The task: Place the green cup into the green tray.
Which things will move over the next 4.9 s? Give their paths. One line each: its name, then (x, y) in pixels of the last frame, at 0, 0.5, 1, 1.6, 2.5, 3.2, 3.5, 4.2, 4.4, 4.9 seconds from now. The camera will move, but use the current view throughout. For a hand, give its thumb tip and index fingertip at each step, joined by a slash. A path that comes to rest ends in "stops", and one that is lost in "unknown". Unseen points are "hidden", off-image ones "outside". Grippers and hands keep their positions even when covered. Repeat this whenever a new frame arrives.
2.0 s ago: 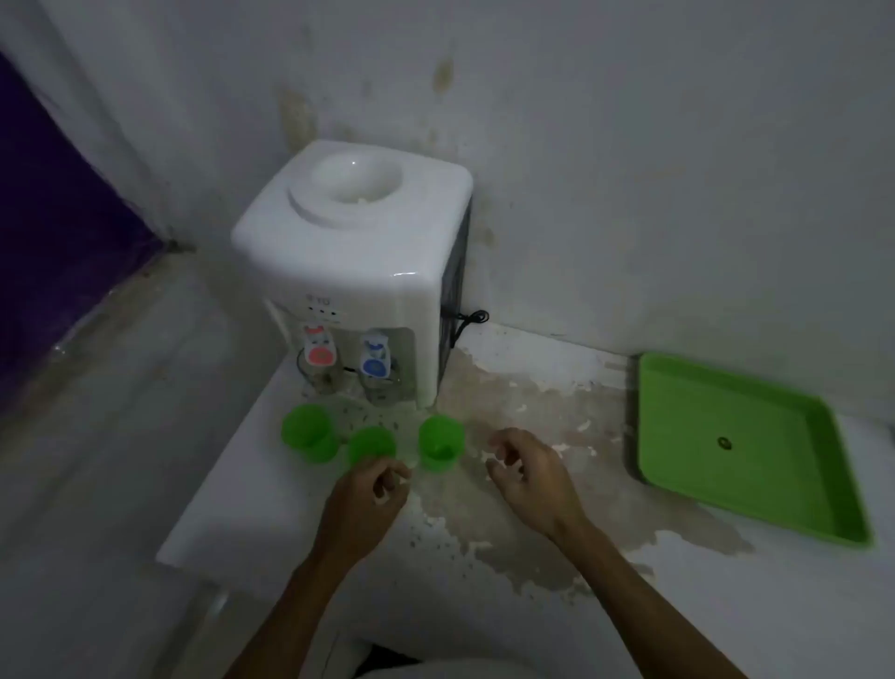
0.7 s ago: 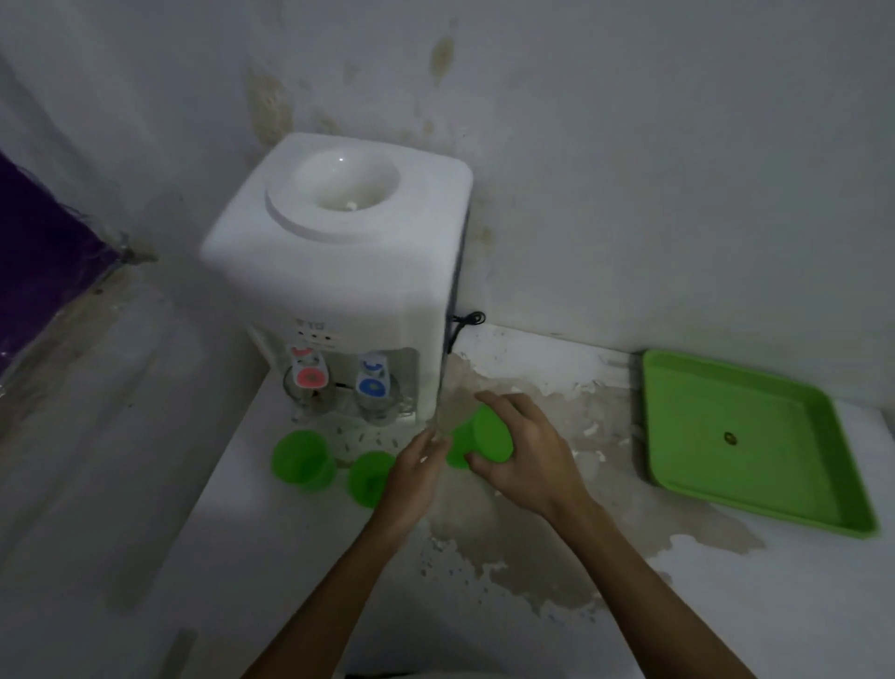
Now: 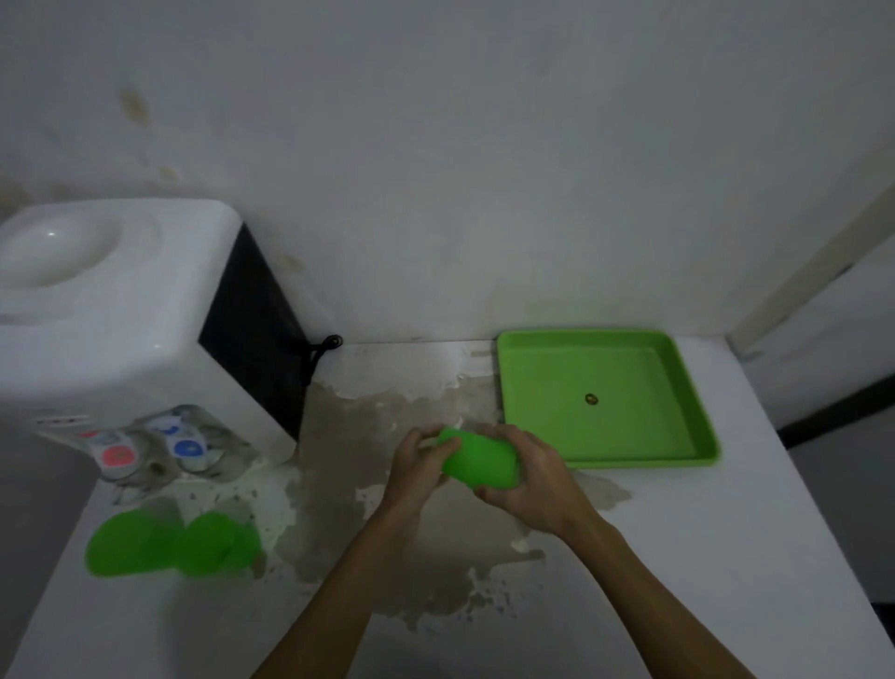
green plastic cup: (478, 459) (551, 430) (543, 431) stops
green plastic cup: (217, 545) (217, 545) (217, 545) (217, 545) (218, 544) (237, 517) (311, 499) (538, 464) (592, 456) (604, 428)
left hand: (455, 442)/(450, 433) (564, 443)/(564, 410) (552, 453)/(554, 411) (478, 478)/(488, 468) (148, 610)/(151, 593) (197, 526)/(224, 524) (261, 500)/(285, 498) (539, 452)/(528, 413) (607, 462)/(603, 413) (633, 452)/(623, 407)
right hand: (475, 492)/(487, 433) (552, 449)/(558, 405) (549, 443)/(550, 410) (525, 453)/(524, 432) (174, 601)/(185, 506) (191, 556)/(201, 478) (259, 536)/(278, 461) (528, 502)/(543, 443) (585, 483)/(592, 442) (614, 456)/(618, 402)

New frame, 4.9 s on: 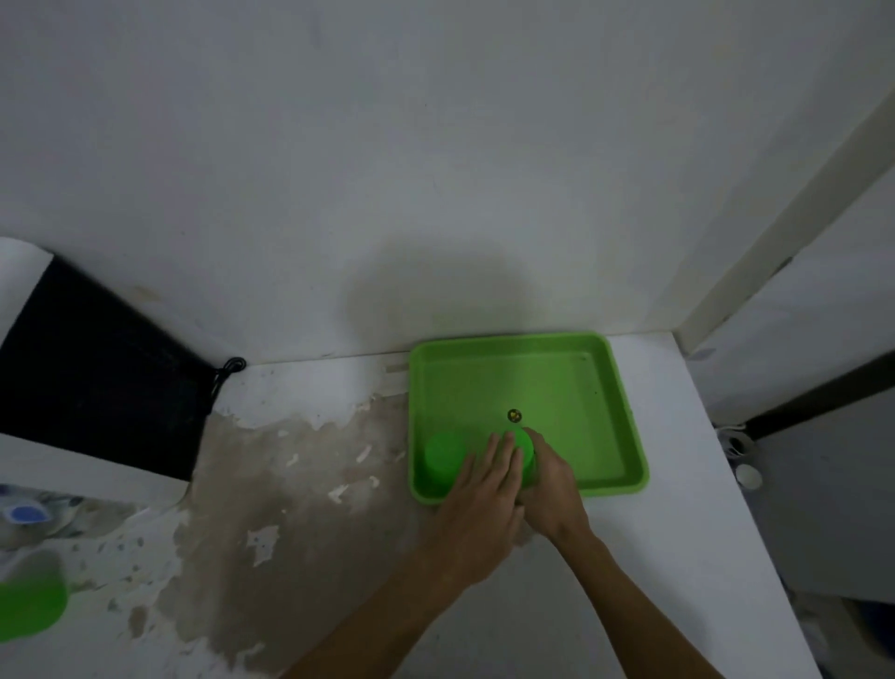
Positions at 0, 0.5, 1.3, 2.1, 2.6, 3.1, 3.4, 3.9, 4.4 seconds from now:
green plastic cup: (29, 608) (29, 608) (29, 608) (29, 608) (15, 606) (58, 590) (157, 559) (314, 527) (487, 497)
left hand: (521, 496)/(517, 441) (520, 513)/(522, 447) (321, 599)/(327, 587) outside outside outside/(26, 619) (65, 582)/(100, 583) (234, 546)/(240, 527) (464, 536)/(460, 471)
right hand: (517, 491)/(525, 428) (519, 488)/(532, 433) (376, 572)/(370, 575) outside outside outside (38, 642)/(69, 551) (263, 594)/(292, 533) (450, 548)/(495, 485)

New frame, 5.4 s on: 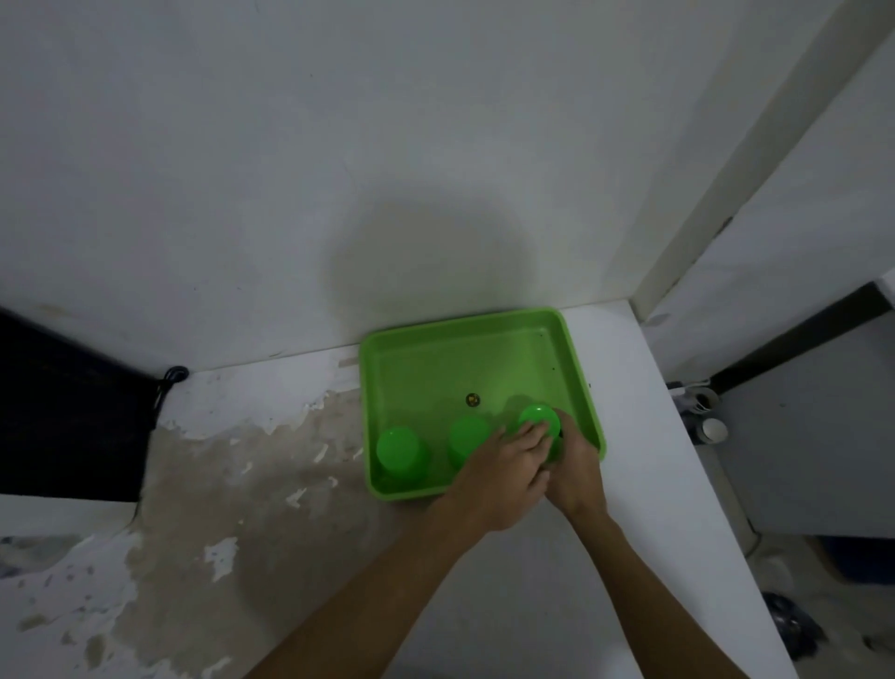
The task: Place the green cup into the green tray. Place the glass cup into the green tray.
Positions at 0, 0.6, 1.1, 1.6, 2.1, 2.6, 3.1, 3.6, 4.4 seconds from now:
clear glass mug: (18, 552) (18, 552) (18, 552) (18, 552) (18, 552) (19, 550) (23, 598) (57, 602) (306, 498)
left hand: (547, 465)/(547, 426) (483, 479)/(492, 461) (220, 606)/(224, 606) outside outside outside (11, 661)/outside (54, 656)/(48, 593) (249, 513)/(284, 501)
right hand: (539, 447)/(545, 412) (528, 469)/(542, 432) (290, 563)/(277, 556) (49, 632)/(38, 622) (3, 595)/(16, 526) (9, 561)/(26, 551) (5, 613)/(25, 623) outside/(13, 589) (258, 554)/(275, 482)

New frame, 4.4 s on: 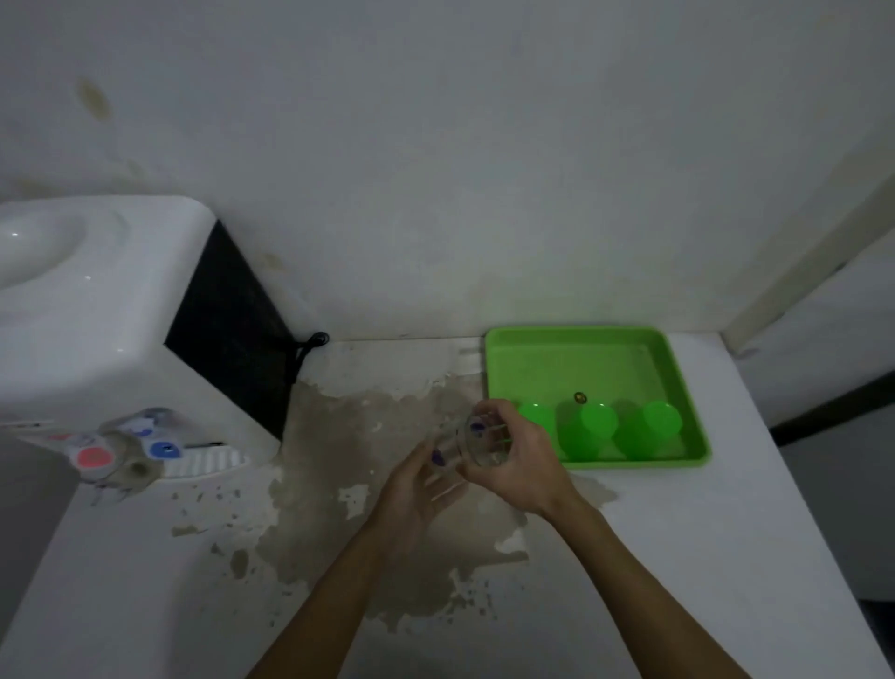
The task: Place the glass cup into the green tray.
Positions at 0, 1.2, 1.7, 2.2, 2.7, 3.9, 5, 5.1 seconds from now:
clear glass mug: (471, 442) (549, 380) stops
clear glass mug: (123, 466) (123, 466) (123, 466) (123, 466) (123, 466) (125, 481) (354, 467) (398, 463)
left hand: (437, 441)/(455, 440) (575, 391)/(562, 354) (565, 388)/(556, 359) (429, 431)/(433, 421) (185, 524)/(171, 517) (119, 484)/(92, 469) (350, 494)/(334, 445) (383, 466)/(375, 435)
right hand: (460, 468)/(472, 414) (587, 367)/(591, 348) (583, 364)/(581, 353) (462, 407)/(453, 400) (237, 476)/(226, 480) (174, 497)/(175, 497) (375, 460)/(351, 466) (415, 448)/(393, 456)

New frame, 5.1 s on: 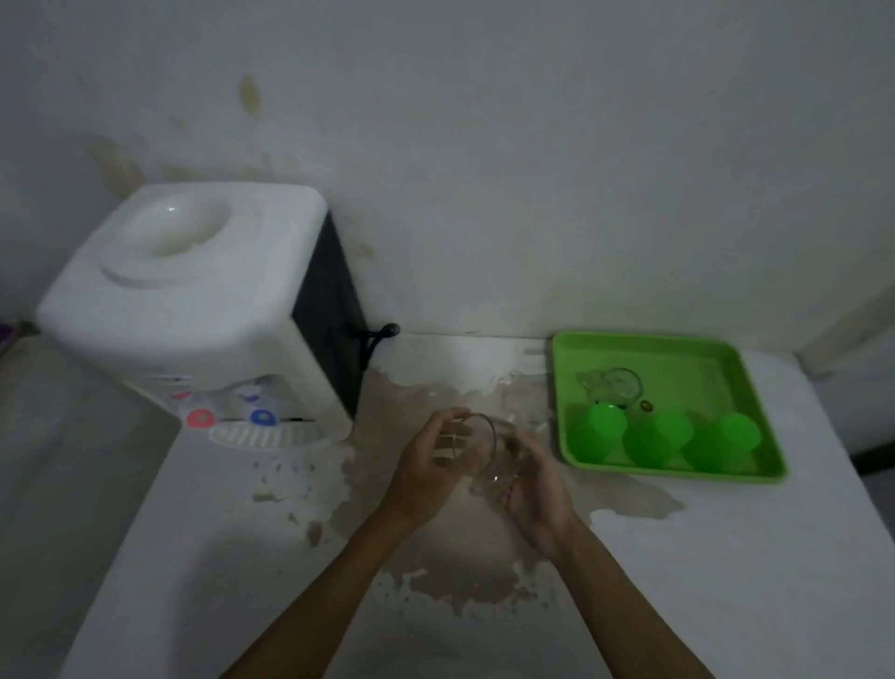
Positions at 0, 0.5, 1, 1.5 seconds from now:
clear glass mug: (482, 448) (685, 418) (707, 367) (681, 387)
left hand: (485, 444)/(473, 416) (635, 408)/(648, 401) (659, 380)/(664, 374) (652, 381)/(651, 378)
right hand: (508, 433)/(481, 440) (690, 390)/(707, 385) (688, 369)/(717, 348) (666, 396)/(700, 372)

